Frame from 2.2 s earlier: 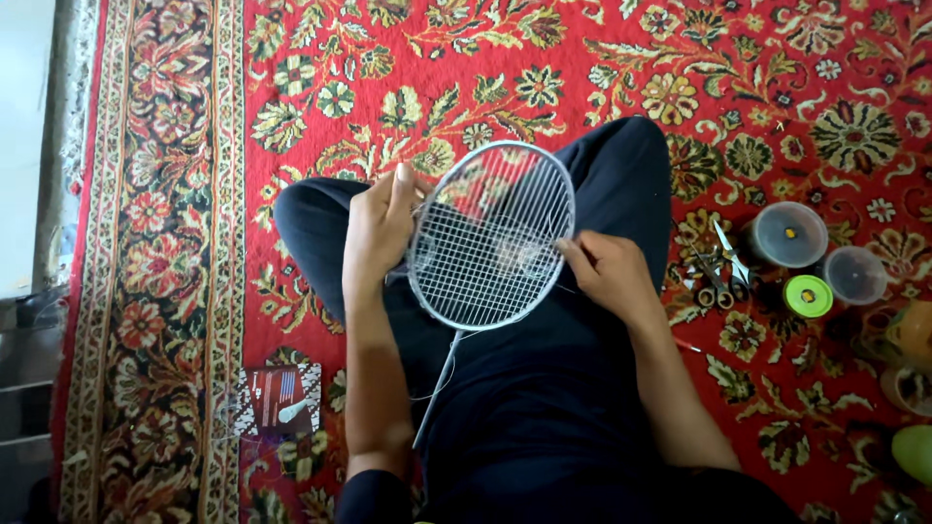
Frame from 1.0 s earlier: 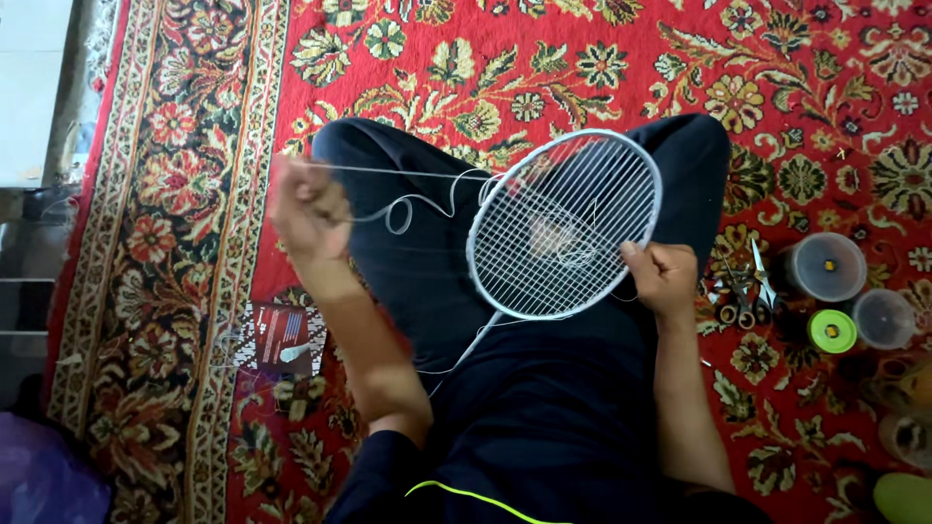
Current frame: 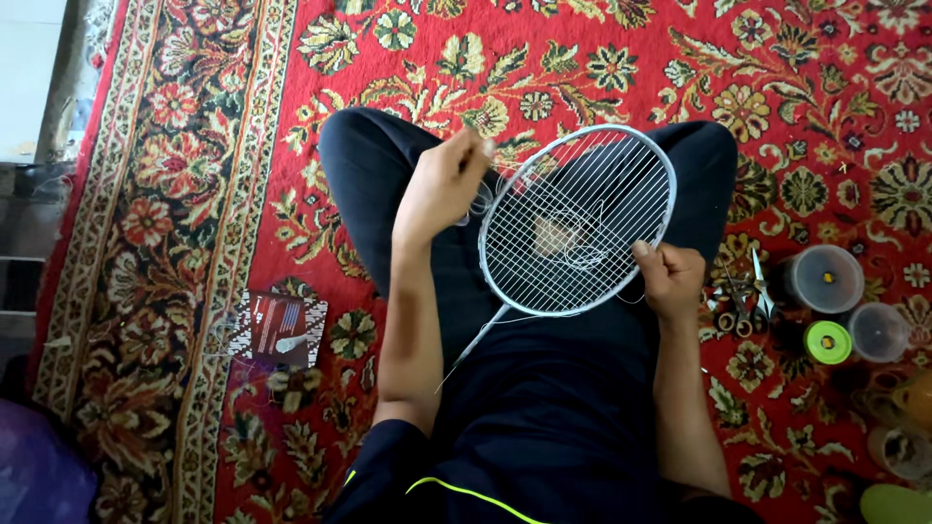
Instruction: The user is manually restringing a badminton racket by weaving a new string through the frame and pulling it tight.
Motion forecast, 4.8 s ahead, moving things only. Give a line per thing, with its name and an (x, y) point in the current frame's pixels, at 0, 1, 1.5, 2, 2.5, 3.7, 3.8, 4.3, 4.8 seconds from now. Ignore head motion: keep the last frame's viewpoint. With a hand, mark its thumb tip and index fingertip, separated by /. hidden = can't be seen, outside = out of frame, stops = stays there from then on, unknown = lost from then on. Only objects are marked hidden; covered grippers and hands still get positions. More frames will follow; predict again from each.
white badminton racket: (577, 224) (567, 226) (560, 224) (475, 203) (497, 200) (482, 191) (492, 197) (526, 210) (524, 210)
white racket string: (481, 196) (435, 161) (565, 229) (621, 222) (611, 233) (615, 218) (605, 227) (596, 228) (575, 248)
left hand: (492, 153)/(486, 164) (324, 111)/(343, 102) (514, 157)/(524, 98) (464, 91)/(438, 111) (465, 107)/(464, 106) (441, 89)/(434, 110) (449, 90)/(439, 114) (500, 108)/(482, 121) (503, 107)/(475, 132)
right hand: (635, 244)/(657, 285) (626, 245)/(650, 282) (624, 246)/(656, 282) (766, 202)/(763, 226) (686, 214)/(677, 210) (722, 191)/(720, 187) (708, 190)/(714, 179) (674, 223)/(651, 202) (621, 240)/(652, 272)

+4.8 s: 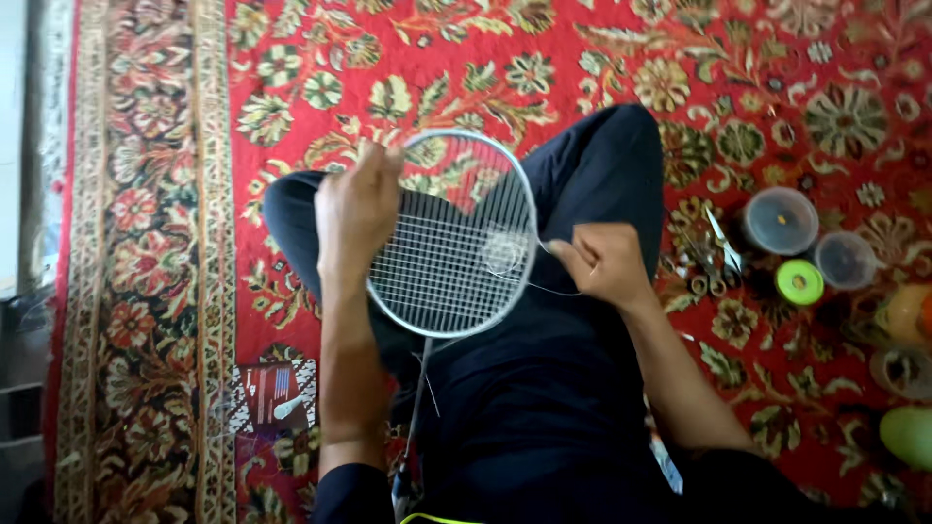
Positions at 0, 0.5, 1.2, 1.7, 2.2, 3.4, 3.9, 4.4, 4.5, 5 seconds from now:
white badminton racket: (449, 236) (449, 250) (464, 257) (467, 260) (469, 263) (471, 263) (479, 265) (475, 261) (476, 260) (484, 264)
white racket string: (517, 256) (547, 265) (565, 291) (560, 296) (561, 298) (558, 300) (546, 280) stops
left hand: (400, 150)/(384, 177) (408, 169)/(389, 195) (411, 170)/(403, 201) (413, 172)/(407, 203) (416, 172)/(410, 201) (420, 172)/(411, 203) (431, 178)/(421, 204) (424, 187)/(422, 192) (425, 198)/(422, 190) (435, 219)/(438, 191)
right hand: (554, 239)/(591, 262) (646, 220)/(650, 206) (602, 239)/(601, 225) (569, 282)/(570, 286) (569, 284)/(572, 285) (559, 289)/(560, 286) (567, 290)/(569, 247) (555, 275)/(550, 241) (552, 271)/(555, 238) (554, 269)/(561, 231)

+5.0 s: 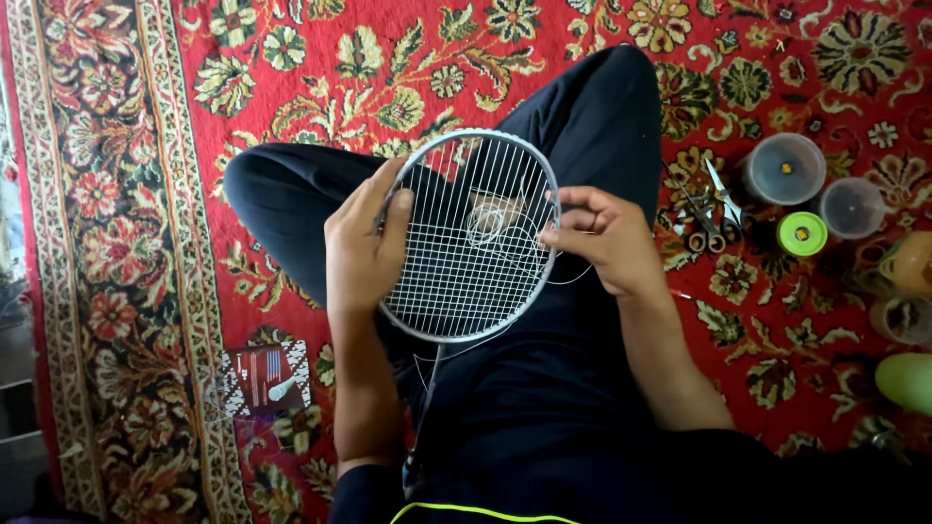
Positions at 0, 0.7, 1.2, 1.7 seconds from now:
white badminton racket: (467, 239) (485, 247) (497, 258) (501, 257)
white racket string: (532, 243) (529, 233) (528, 233) (522, 226)
left hand: (408, 194)/(408, 161) (466, 238)/(432, 156) (484, 248)/(454, 171) (492, 249)/(461, 177)
right hand: (544, 238)/(551, 195) (546, 239)/(545, 183) (550, 219)/(552, 156) (540, 206)/(542, 151)

